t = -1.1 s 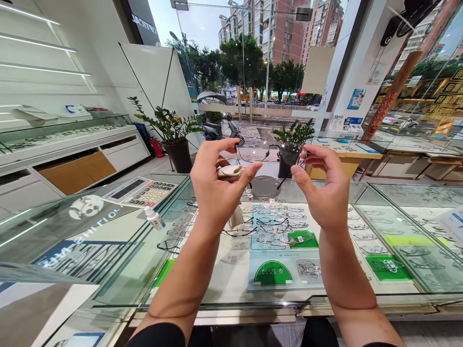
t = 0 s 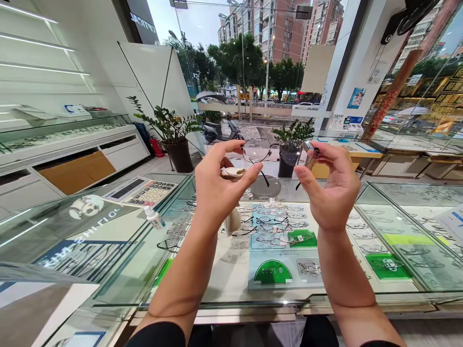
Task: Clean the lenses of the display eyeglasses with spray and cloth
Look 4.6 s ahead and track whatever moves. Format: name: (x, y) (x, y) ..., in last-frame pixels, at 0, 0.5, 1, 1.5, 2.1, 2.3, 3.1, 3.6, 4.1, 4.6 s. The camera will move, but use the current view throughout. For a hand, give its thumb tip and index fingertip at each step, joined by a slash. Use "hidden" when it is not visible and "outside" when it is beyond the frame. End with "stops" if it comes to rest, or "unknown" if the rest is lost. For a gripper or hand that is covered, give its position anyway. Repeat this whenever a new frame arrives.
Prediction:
black round-rimmed eyeglasses: (276, 151) (274, 151) (273, 150) (271, 149) (270, 147) (268, 146) (268, 147) (267, 148) (272, 151) (276, 154)
beige cleaning cloth: (233, 193) (234, 192) (233, 183) (233, 183) (233, 197) (233, 197) (233, 197) (233, 197) (234, 181) (234, 183)
left hand: (261, 166)/(245, 145) (262, 164)/(244, 144) (262, 165)/(238, 142) (259, 164)/(236, 142) (259, 158)/(237, 140) (256, 157)/(236, 138) (258, 159)/(235, 138) (259, 158)/(232, 141) (266, 168)/(234, 142) (265, 166)/(240, 141)
right hand: (295, 167)/(309, 144) (294, 168)/(308, 143) (296, 165)/(307, 141) (300, 164)/(306, 143) (302, 168)/(307, 141) (301, 168)/(306, 140) (299, 168)/(307, 139) (302, 167)/(304, 141) (311, 161)/(307, 144) (313, 155)/(308, 153)

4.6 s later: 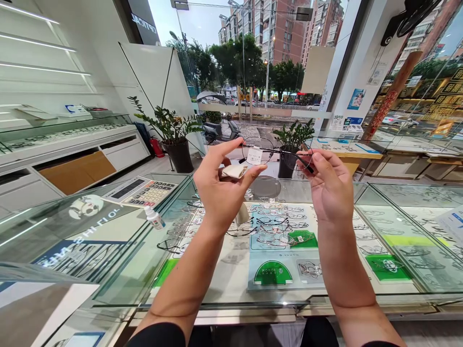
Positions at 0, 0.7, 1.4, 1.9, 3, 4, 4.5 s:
black round-rimmed eyeglasses: (277, 154) (282, 154) (294, 164) (303, 161) (245, 204) hidden hidden
beige cleaning cloth: (236, 183) (242, 207) (239, 231) (230, 231) (186, 338) (200, 315) (193, 330)
left hand: (266, 166)/(241, 141) (263, 161)/(250, 144) (276, 168)/(278, 181) (258, 182)/(246, 186) (215, 259)/(208, 272) (222, 254)/(216, 268) (228, 258)/(222, 269)
right hand: (314, 156)/(310, 153) (312, 167)/(303, 153) (291, 177)/(289, 174) (305, 176)/(301, 172) (243, 215)/(245, 215) (244, 194)/(244, 195) (246, 187)/(245, 189)

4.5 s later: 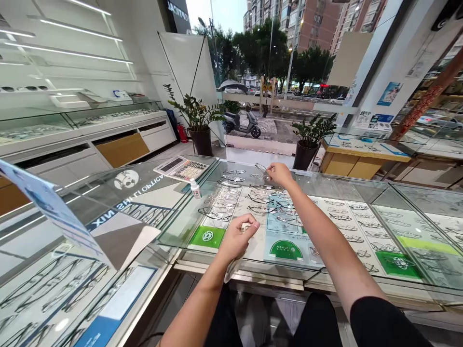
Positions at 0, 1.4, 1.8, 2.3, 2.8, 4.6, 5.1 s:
thin rose-gold eyeglasses: (263, 172) (285, 181) (286, 182) (288, 183) (291, 182) (306, 169) (307, 170)
beige cleaning cloth: (234, 262) (265, 212) (265, 213) (260, 208) (260, 208) hidden (181, 221)
left hand: (258, 220)/(252, 229) (286, 183)/(281, 181) (285, 184)/(280, 186) (268, 171)/(268, 177) (252, 167)/(283, 171) unknown
right hand: (269, 172)/(267, 173) (287, 181)/(289, 180) (291, 184)/(289, 186) (297, 189)/(295, 193) (296, 185)/(295, 188) (310, 175)/(311, 175) (310, 175)/(310, 175)

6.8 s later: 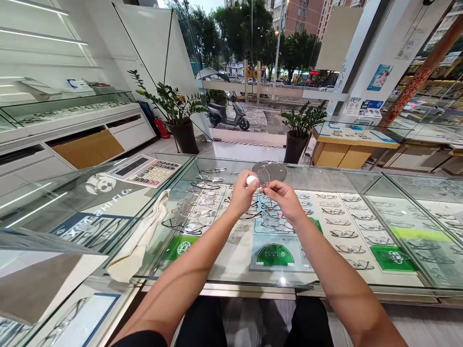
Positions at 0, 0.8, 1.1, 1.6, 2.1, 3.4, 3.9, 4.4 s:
thin rose-gold eyeglasses: (269, 179) (277, 175) (277, 175) (285, 171) stops
small white spray bottle: (251, 181) (260, 190) (261, 190) (227, 165) (219, 182) (223, 184) stops
left hand: (259, 178)/(256, 182) (272, 189)/(263, 188) (272, 191)/(265, 189) (234, 168)/(230, 170) (226, 188)/(219, 182) unknown
right hand: (265, 190)/(266, 191) (278, 180)/(278, 182) (278, 180)/(278, 181) (283, 177)/(284, 178) stops

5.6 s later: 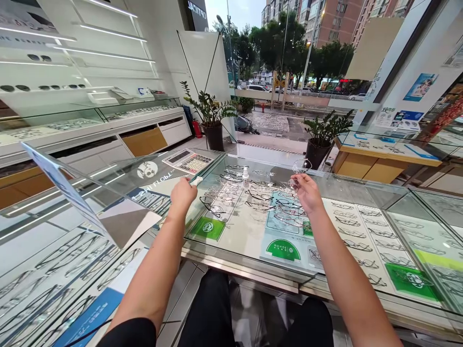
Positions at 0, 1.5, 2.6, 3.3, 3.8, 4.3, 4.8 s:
thin rose-gold eyeglasses: (299, 173) (297, 171) (289, 177) (289, 178) (288, 177) (286, 172) (287, 177)
beige cleaning cloth: (190, 187) (278, 191) (284, 197) (282, 206) (291, 210) (284, 208) (281, 201)
left hand: (193, 185)/(189, 180) (281, 173)/(275, 180) (295, 190)/(284, 184) (293, 184)/(294, 185) (292, 185)/(288, 190) (288, 180)/(287, 187) (280, 173)/(278, 184)
right hand: (298, 176)/(298, 178) (299, 176)/(299, 177) (297, 176)/(295, 179) (291, 179)/(293, 183) (294, 176)/(294, 180) (289, 179)/(290, 182) (293, 181)/(293, 187)

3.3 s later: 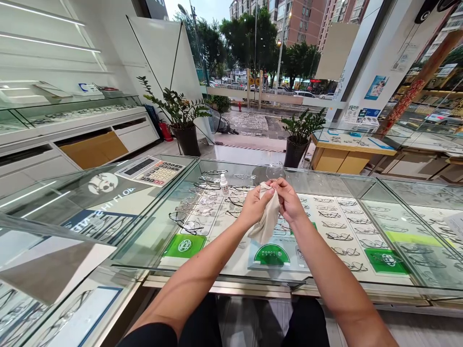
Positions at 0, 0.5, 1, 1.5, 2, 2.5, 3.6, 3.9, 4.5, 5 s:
thin rose-gold eyeglasses: (271, 183) (270, 182) (267, 177) (269, 182) (263, 185) (264, 185) (266, 188) (265, 188) (270, 185) (284, 178)
beige cleaning cloth: (266, 214) (276, 218) (269, 216) (265, 209) (257, 205) (260, 203) (261, 209) (260, 201) (257, 203) (255, 225)
left hand: (275, 189)/(277, 189) (275, 191)/(271, 196) (270, 185)/(270, 192) (260, 178)/(260, 190) (260, 178)/(259, 185) (271, 191)/(264, 183) (262, 181)/(262, 189) (269, 188)/(264, 185) (257, 176)/(258, 181) (277, 208)/(257, 211)
right hand: (273, 184)/(275, 188) (276, 181)/(277, 184) (271, 184)/(272, 188) (275, 186)/(276, 192) (266, 194)/(269, 199) (267, 192)/(272, 198) (267, 195)/(269, 200) (266, 195)/(265, 200) (279, 186)/(279, 193) (294, 181)/(293, 187)

